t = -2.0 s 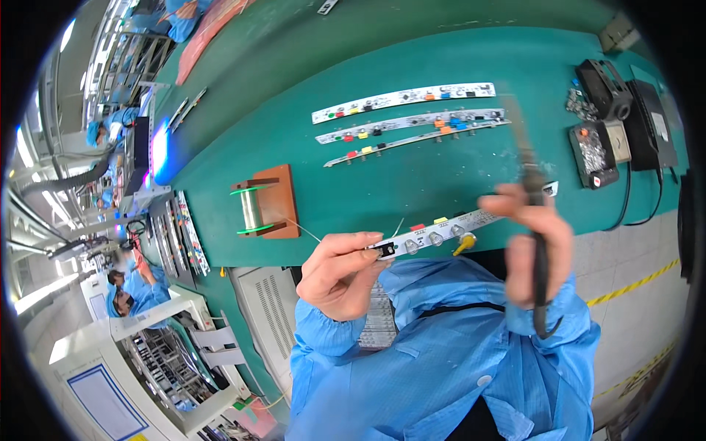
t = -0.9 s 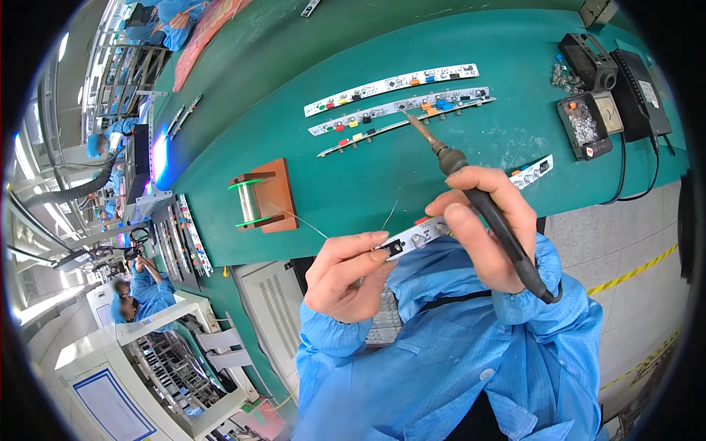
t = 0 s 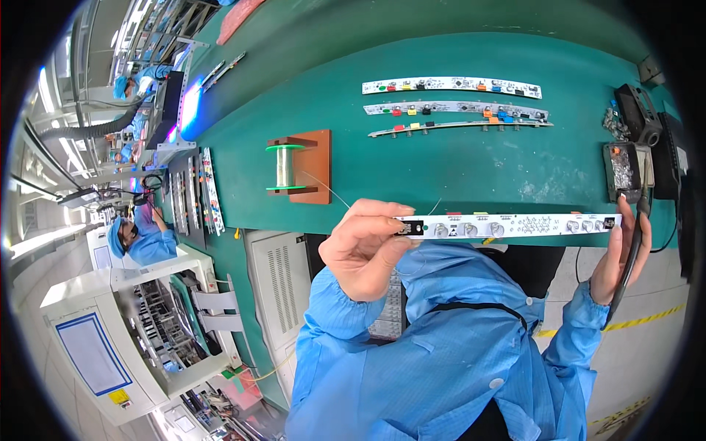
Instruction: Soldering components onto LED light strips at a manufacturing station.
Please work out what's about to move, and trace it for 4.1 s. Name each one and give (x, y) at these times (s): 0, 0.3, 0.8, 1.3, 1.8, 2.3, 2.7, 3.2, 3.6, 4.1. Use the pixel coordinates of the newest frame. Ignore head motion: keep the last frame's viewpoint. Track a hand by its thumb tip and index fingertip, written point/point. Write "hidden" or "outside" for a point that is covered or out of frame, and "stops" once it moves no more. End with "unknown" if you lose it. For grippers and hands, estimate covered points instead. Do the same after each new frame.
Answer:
soldering iron with black handle: (644, 207) (632, 222) (622, 227) (622, 205) (644, 218) (640, 218) (634, 210) (610, 258) (575, 281) (574, 281)
white LED circuit strip with colored connectors: (516, 226) (508, 217) (518, 200) (514, 186) (588, 192) (549, 198) (518, 197) (538, 167) (543, 175) (540, 175)
thin silver solder wire: (347, 206) (354, 212) (364, 220) (366, 229) stops
left hand: (404, 238)/(397, 224) (369, 220)/(372, 208) (360, 190)/(361, 180) (363, 185)/(367, 166) (344, 146)/(360, 151) (330, 161)/(353, 165) (338, 167)/(362, 178) (329, 190)/(348, 186) (325, 197)/(346, 191) (322, 197)/(345, 194)
right hand: (619, 230)/(640, 211) (607, 234)/(632, 215) (585, 245)/(622, 223) (600, 213)/(622, 193) (632, 224)/(645, 195) (626, 230)/(642, 202) (621, 219)/(635, 196) (599, 287)/(607, 263) (571, 285)/(572, 276) (571, 285)/(572, 277)

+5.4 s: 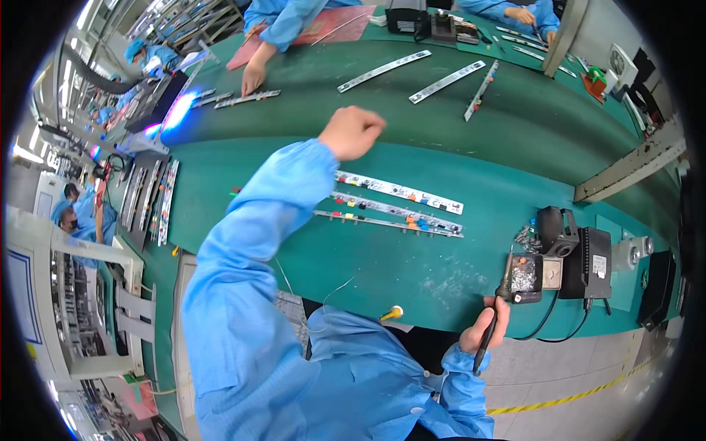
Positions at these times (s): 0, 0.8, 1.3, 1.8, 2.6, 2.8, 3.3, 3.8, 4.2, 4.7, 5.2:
soldering iron with black handle: (500, 303) (499, 315) (508, 311) (506, 307) (473, 324) (516, 319) (460, 337) (502, 308) (482, 306) stops
white LED circuit strip with colored connectors: (395, 190) (397, 182) (387, 277) (380, 276) stops
thin silver solder wire: (288, 284) (288, 284) (288, 284) (284, 281) (341, 318) (336, 318) (342, 316) (332, 307) stops
left hand: (375, 128)/(382, 123) (343, 177)/(350, 173) (334, 265)/(346, 258) (334, 296)/(333, 291) (409, 348)/(412, 346) (400, 349)/(404, 348) (414, 358)/(420, 357) (412, 324)/(410, 324) (417, 303)/(410, 306) stops
right hand: (490, 311)/(498, 296) (499, 306)/(507, 294) (502, 311)/(513, 298) (498, 312)/(510, 298) (451, 339)/(476, 326) (489, 333)/(515, 319) (441, 354)/(458, 339) (503, 326)/(506, 303) (489, 308)/(485, 303) (487, 304)/(483, 299) (487, 304)/(483, 297)

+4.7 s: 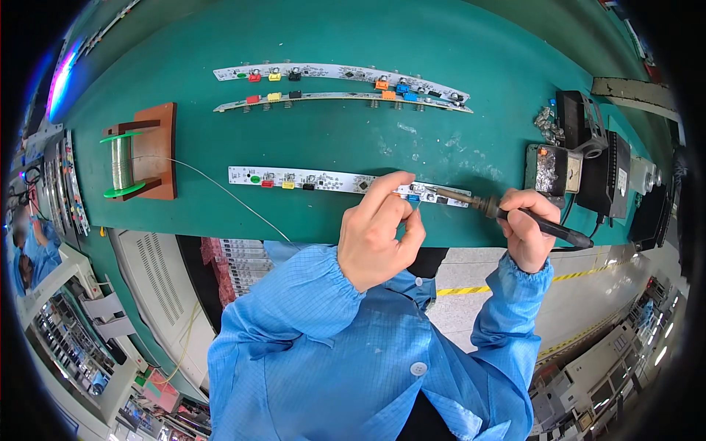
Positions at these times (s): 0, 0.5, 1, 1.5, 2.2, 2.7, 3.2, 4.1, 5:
soldering iron with black handle: (507, 213) (507, 211) (514, 214) (537, 239) (481, 288) (450, 272) (470, 250) (516, 231) (458, 265)
thin silver solder wire: (285, 237) (286, 238) (288, 237) (287, 243) (287, 275) (275, 276) (265, 254) (280, 224) (242, 249)
left hand: (412, 213)/(405, 218) (412, 209)/(407, 214) (417, 211)/(410, 218) (408, 251)/(405, 255) (414, 296)/(421, 289) (406, 293)/(406, 291) (382, 278)/(386, 275) (342, 263)/(343, 250) (398, 296)/(400, 290)
right hand: (515, 217)/(505, 206) (515, 216)/(506, 204) (524, 220)/(515, 208) (529, 255)/(543, 229) (454, 293)/(486, 280) (426, 284)/(456, 271) (439, 267)/(474, 255) (485, 238)/(523, 225) (418, 291)/(464, 279)

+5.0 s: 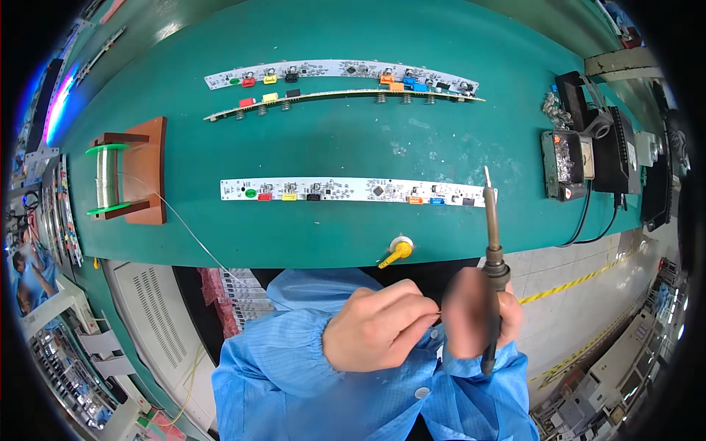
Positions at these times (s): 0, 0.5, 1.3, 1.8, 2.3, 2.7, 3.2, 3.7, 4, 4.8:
soldering iron with black handle: (495, 273) (493, 190) (518, 204) (528, 203) (565, 222) (530, 195) (524, 190) (563, 197) (540, 212) (533, 212)
white LED circuit strip with colored connectors: (362, 190) (358, 184) (384, 250) (385, 247) (383, 197) (398, 188) (388, 184) (370, 188) (392, 179) (387, 183)
thin silver solder wire: (237, 278) (221, 264) stops
left hand: (428, 321)/(431, 314) (396, 206)/(408, 183) (420, 239)/(456, 220) (425, 230)/(465, 212) (411, 199)/(432, 188) (411, 202)/(428, 185) (251, 173)/(250, 153) (232, 169)/(234, 157) (240, 161)/(242, 157) (223, 176)/(229, 165)
right hand: (451, 312)/(506, 286) (464, 214)/(489, 178) (478, 232)/(528, 194) (488, 232)/(539, 193) (529, 230)/(573, 216) (508, 199)/(532, 173) (505, 200)/(526, 172) (543, 252)/(567, 193) (518, 216)/(540, 193) (512, 213)/(533, 195)

